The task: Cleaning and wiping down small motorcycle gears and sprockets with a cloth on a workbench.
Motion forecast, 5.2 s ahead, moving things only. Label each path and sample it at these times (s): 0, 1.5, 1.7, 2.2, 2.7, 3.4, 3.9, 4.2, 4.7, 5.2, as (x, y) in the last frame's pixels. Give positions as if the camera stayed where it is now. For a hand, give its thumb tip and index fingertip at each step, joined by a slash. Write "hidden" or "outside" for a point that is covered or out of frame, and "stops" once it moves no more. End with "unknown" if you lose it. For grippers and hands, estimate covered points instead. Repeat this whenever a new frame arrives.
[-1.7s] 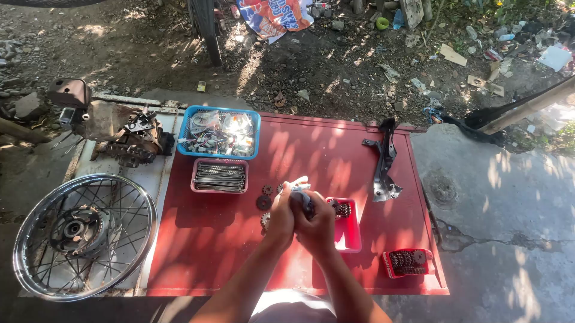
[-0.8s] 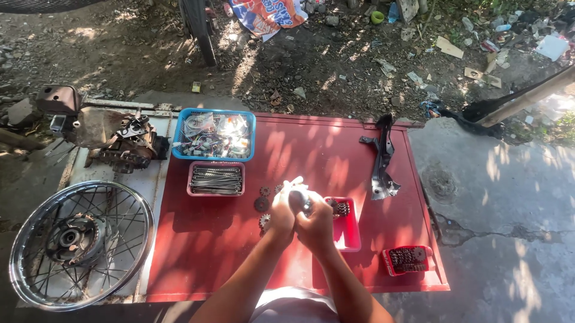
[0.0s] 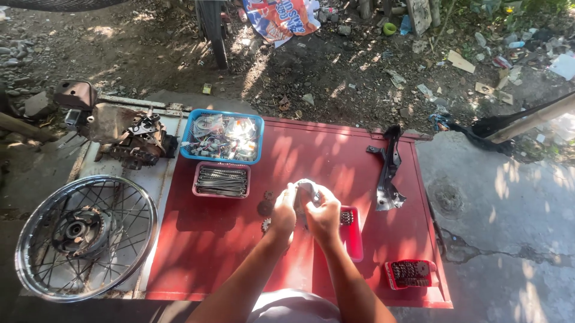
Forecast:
grey-blue cloth: (306, 191) (305, 201) (316, 202) (328, 213) (341, 215) (340, 221) (343, 208) (343, 208) (334, 218) (332, 215)
left hand: (295, 187)/(300, 186) (302, 185)/(302, 182) (302, 197)/(305, 190) (314, 206)/(321, 198) (316, 207)/(327, 202) (328, 204)/(335, 202) (325, 203)/(324, 202) (327, 209)/(334, 209) (313, 199)/(330, 208) (307, 208)/(322, 203)
right hand: (303, 199)/(300, 190) (307, 216)/(297, 203) (321, 214)/(314, 195) (325, 224)/(321, 211) (336, 222)/(334, 215) (331, 226)/(331, 221) (340, 212)/(337, 211) (337, 210)/(335, 207) (323, 220)/(324, 222) (331, 227)/(324, 218)

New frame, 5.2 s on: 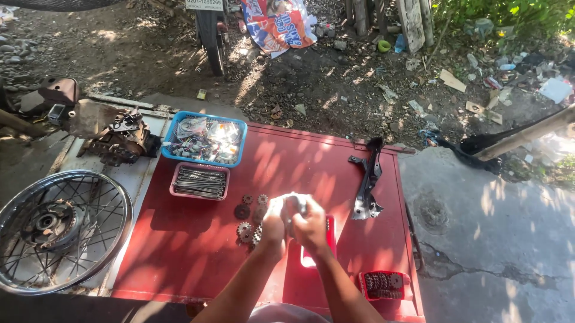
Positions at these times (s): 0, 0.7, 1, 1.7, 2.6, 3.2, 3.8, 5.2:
grey-blue cloth: (295, 205) (275, 199) (261, 199) (267, 189) (270, 195) (273, 192) (254, 198) (268, 199)
left hand: (272, 197)/(288, 194) (260, 201)/(269, 195) (248, 197)/(258, 195) (257, 185)/(264, 181) (259, 192)/(269, 188) (259, 188)/(268, 186) (243, 180)/(255, 179) (257, 181)/(265, 180)
right hand: (292, 217)/(286, 207) (275, 208)/(271, 203) (266, 209)/(262, 207) (260, 184)/(260, 190) (274, 208)/(266, 193) (273, 203)/(278, 180) (258, 204)/(250, 195) (264, 201)/(263, 198)

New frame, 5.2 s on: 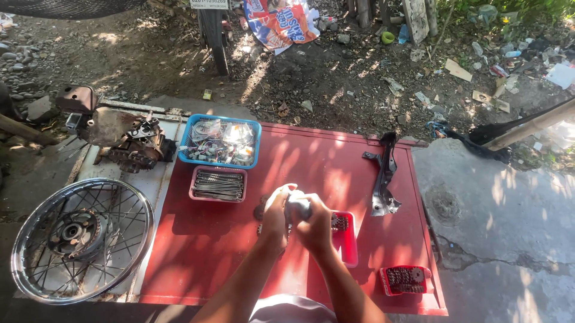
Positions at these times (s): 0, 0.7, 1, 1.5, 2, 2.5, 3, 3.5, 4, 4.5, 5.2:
grey-blue cloth: (298, 206) (293, 209) (295, 209) (309, 199) (306, 197) (312, 193) (299, 208) (310, 195) (306, 204) (313, 196) (304, 205)
left hand: (287, 188)/(294, 187) (286, 186)/(299, 191) (284, 184)/(300, 191) (293, 190)/(303, 196) (290, 183)/(306, 193) (280, 184)/(296, 174) (272, 184)/(295, 184) (301, 194)/(309, 196) (289, 187)/(302, 185) (295, 191)/(307, 193) (292, 185)/(309, 188)
right hand: (294, 208)/(294, 205) (287, 215)/(287, 209) (288, 214)/(288, 209) (303, 201)/(304, 194) (306, 190)/(306, 186) (311, 200)/(309, 187) (292, 207)/(296, 200) (306, 193)/(306, 195) (302, 200)/(300, 202) (306, 197)/(310, 201) (293, 201)/(298, 216)

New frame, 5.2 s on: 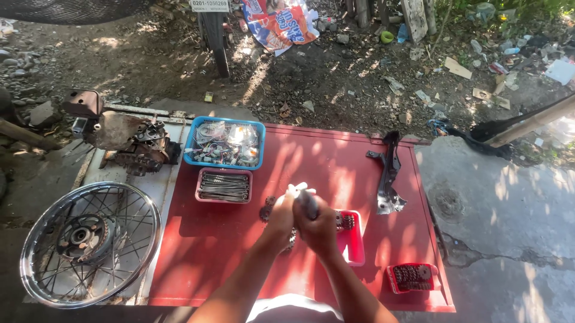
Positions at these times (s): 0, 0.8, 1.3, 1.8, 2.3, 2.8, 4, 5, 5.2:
grey-blue cloth: (306, 204) (311, 192) (301, 201) (304, 195) (302, 200) (302, 197) (321, 194) (305, 201) (312, 198)
small rusty sprocket: hidden (298, 204) (294, 200) (290, 196) (291, 188) (292, 186) (304, 199) (292, 192) (293, 195)
left hand: (294, 184)/(310, 187) (292, 193)/(306, 194) (284, 183)/(300, 180) (274, 180)/(295, 178) (276, 178)/(298, 174) (289, 161)/(301, 170) (295, 186)/(311, 190) (285, 175)/(294, 175) (278, 182)/(295, 181)
right hand: (295, 200)/(301, 214) (299, 190)/(300, 193) (287, 202)/(291, 210) (297, 197)/(299, 205) (289, 203)/(296, 209) (289, 201)/(297, 212) (308, 197)/(311, 208) (296, 193)/(292, 212) (296, 196)/(300, 203)

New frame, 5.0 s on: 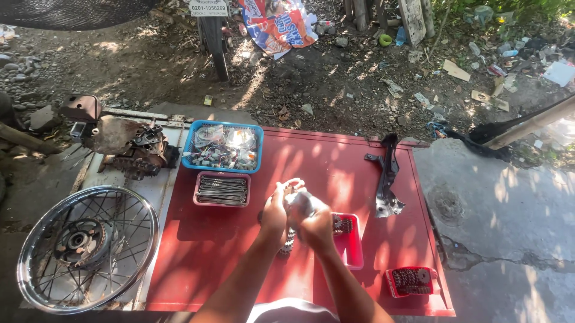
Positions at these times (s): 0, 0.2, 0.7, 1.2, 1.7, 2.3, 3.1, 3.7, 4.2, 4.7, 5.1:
grey-blue cloth: (301, 204) (308, 201) (302, 207) (312, 199) (305, 200) (314, 198) (292, 209) (313, 199) (312, 211) (320, 207) (326, 200)
small rusty sprocket: (289, 195) (291, 198) (294, 203) (298, 208) (297, 208) (295, 208) (297, 211) (299, 213) hidden hidden hidden
left hand: (282, 178)/(291, 178) (276, 185)/(292, 183) (286, 186)/(294, 184) (295, 192)/(297, 185) (291, 195)/(302, 194) (292, 193)/(304, 195) (282, 192)/(295, 195) (299, 195)/(308, 200) (304, 187)/(315, 195) (306, 188)/(321, 198) (306, 192)/(320, 202)
right hand: (293, 195)/(288, 215) (293, 198)/(297, 205) (289, 208)/(292, 217) (300, 198)/(303, 216) (287, 197)/(296, 217) (308, 198)/(315, 191) (283, 220)/(283, 212) (309, 209)/(306, 207) (316, 224)/(315, 227) (315, 206)/(321, 217) (318, 199)/(327, 210)

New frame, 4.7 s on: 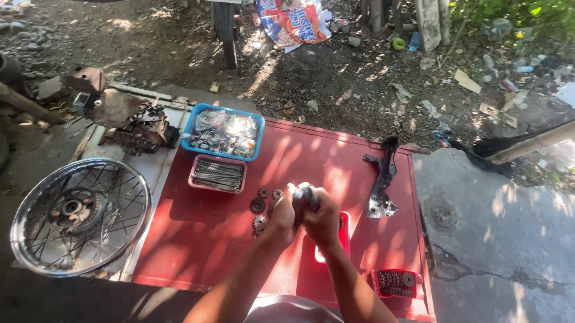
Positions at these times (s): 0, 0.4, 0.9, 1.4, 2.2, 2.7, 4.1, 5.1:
grey-blue cloth: (305, 197) (311, 192) (308, 190) (293, 201) (307, 189) (292, 198) (301, 191) (298, 203)
left hand: (294, 178)/(308, 190) (294, 181)/(307, 193) (286, 175)/(304, 186) (287, 172)/(302, 189) (288, 177)/(300, 182) (278, 169)/(301, 187) (279, 161)/(287, 169) (281, 158)/(315, 164)
right hand: (300, 196)/(304, 208) (303, 189)/(311, 201) (299, 190)/(311, 198) (280, 203)/(292, 207) (299, 190)/(309, 194) (278, 198)/(290, 203) (282, 189)/(292, 197) (290, 201)/(296, 207)

